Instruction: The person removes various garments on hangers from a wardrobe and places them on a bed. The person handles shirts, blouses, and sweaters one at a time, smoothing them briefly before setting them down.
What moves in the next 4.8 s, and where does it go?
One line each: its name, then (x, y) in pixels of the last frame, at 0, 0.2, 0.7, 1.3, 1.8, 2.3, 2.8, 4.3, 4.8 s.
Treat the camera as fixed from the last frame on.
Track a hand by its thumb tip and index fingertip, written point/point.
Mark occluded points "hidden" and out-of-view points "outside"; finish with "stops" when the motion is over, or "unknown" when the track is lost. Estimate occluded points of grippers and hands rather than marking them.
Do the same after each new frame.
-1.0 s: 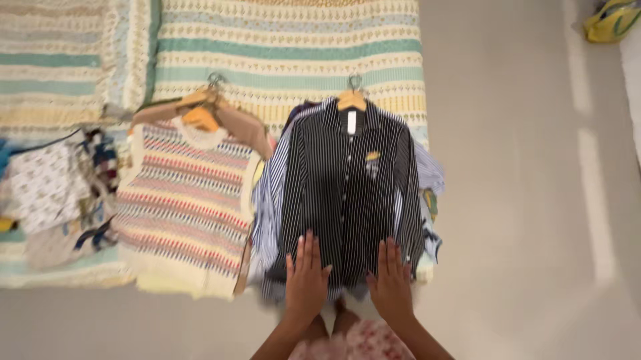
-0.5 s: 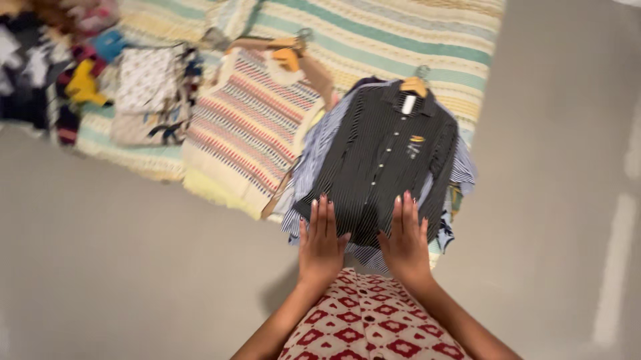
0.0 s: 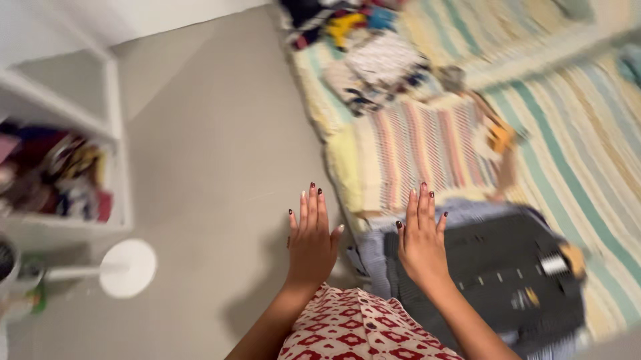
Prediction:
navy and white striped shirt on a wooden hanger: hidden hidden hidden hidden outside outside outside (233, 134) (285, 186)
left hand: (340, 226)/(319, 196) (316, 209)/(289, 185) (268, 140)/(232, 129) (177, 103)/(144, 111) (26, 74)/outside outside outside (218, 138)/(229, 141) (278, 184)/(288, 185)
right hand: (399, 226)/(416, 192) (355, 192)/(364, 154) (284, 127)/(274, 90) (179, 91)/(146, 65) outside outside outside (188, 151)/(196, 156) (258, 249)/(268, 250)

